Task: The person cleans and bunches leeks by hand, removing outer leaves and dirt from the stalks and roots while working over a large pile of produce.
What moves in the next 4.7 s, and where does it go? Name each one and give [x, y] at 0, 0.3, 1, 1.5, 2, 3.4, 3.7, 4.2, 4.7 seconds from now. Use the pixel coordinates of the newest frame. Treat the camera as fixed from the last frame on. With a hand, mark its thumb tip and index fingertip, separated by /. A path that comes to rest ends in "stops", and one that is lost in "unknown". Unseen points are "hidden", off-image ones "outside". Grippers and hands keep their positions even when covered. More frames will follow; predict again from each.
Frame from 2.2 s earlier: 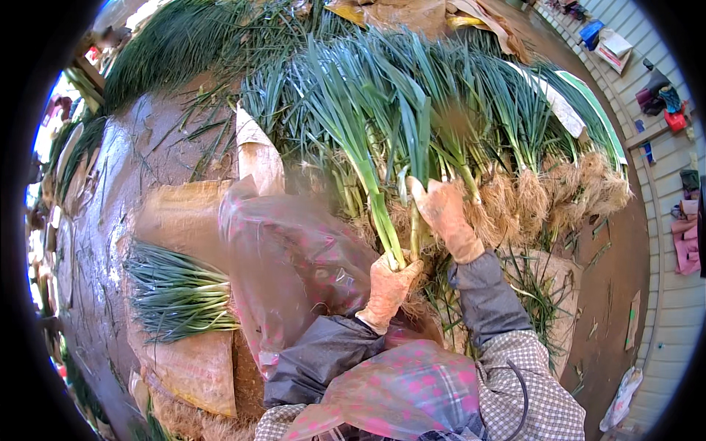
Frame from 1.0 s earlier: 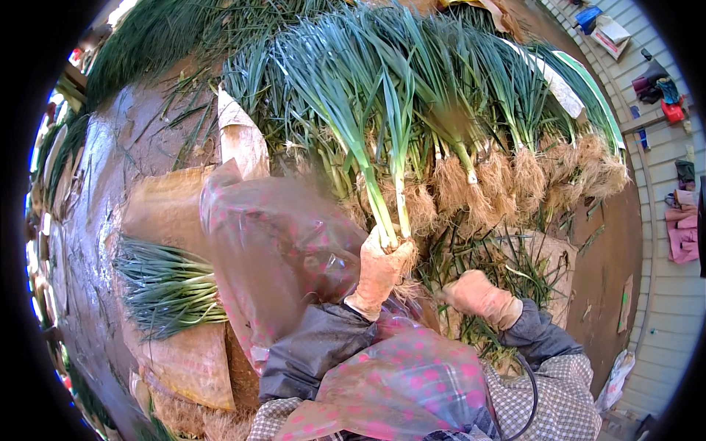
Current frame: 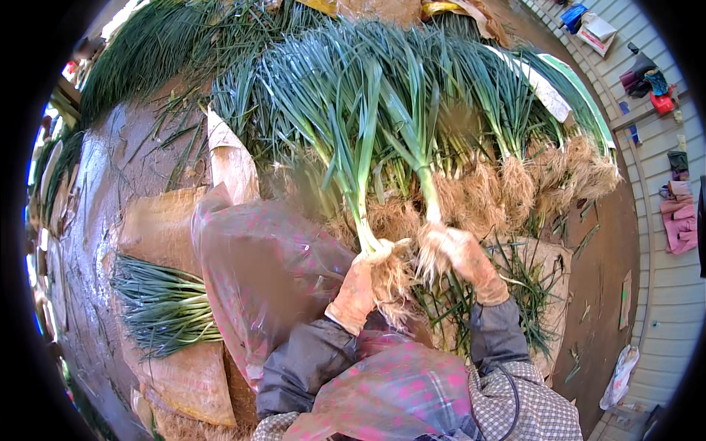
bunch of leeks: [355, 190] [369, 195] [348, 202] [352, 203] [349, 200] [342, 184] [354, 179] [328, 172] [355, 196]
thick leek: [421, 160] [404, 192] [377, 188] [383, 188] [379, 185] [396, 166] [391, 169] [351, 166] [384, 196]
leek with roots: hidden hidden hidden hidden hidden hidden [437, 110] [444, 145] [431, 178]
left hand: [386, 251]/[396, 247] [403, 263]/[402, 254] [386, 261]/[384, 251] [383, 268]/[386, 267] [379, 257]/[381, 254] [362, 310]/[406, 279] [417, 292]/[426, 273] [392, 243]/[415, 239] [424, 270]/[428, 262]
right hand: [433, 239]/[423, 240] [418, 232]/[430, 240] [542, 259]/[526, 262] [389, 192]/[378, 208] [511, 279]/[492, 287] [389, 136]/[387, 145] [463, 239]/[476, 233] [437, 237]/[433, 224] [410, 200]/[413, 210]

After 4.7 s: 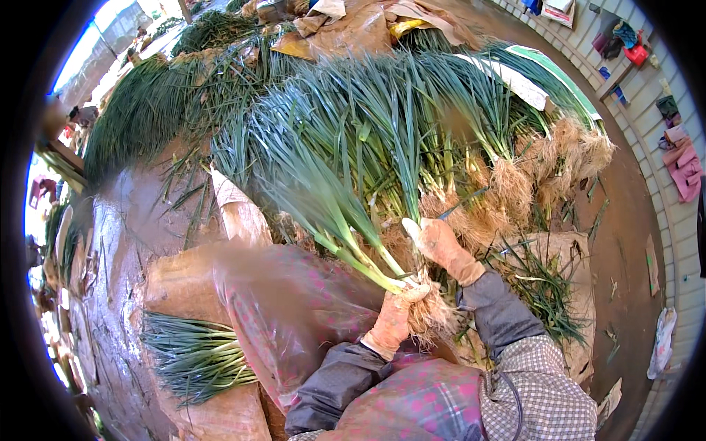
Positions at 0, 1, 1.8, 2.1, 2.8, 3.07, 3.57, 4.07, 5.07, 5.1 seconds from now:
bunch of leeks: [351, 234] [358, 249] [350, 242] [337, 242] [329, 242] [339, 250] [338, 250] [350, 251] stops
leek with roots: [413, 204] [398, 229] hidden hidden hidden hidden hidden hidden hidden hidden
thin leek: hidden [435, 151] [404, 205] [391, 209] [383, 203] [387, 217] [388, 221] [396, 211] [405, 204] [406, 205]
left hand: [427, 289]/[430, 281] [397, 321]/[414, 297] [407, 293]/[411, 284] [392, 289]/[395, 279] [394, 287]/[396, 277] [402, 285]/[403, 277] [399, 287]/[400, 277] [401, 293]/[402, 282] [408, 307]/[429, 281] [407, 312]/[431, 285]
right hand: [405, 226]/[411, 235] [497, 279]/[503, 282] [408, 211]/[408, 226] [431, 267]/[426, 277] [410, 232]/[402, 237] [477, 273]/[469, 276] [411, 271]/[424, 279] [505, 313]/[521, 299] [456, 230]/[466, 231] [442, 228]/[454, 230]

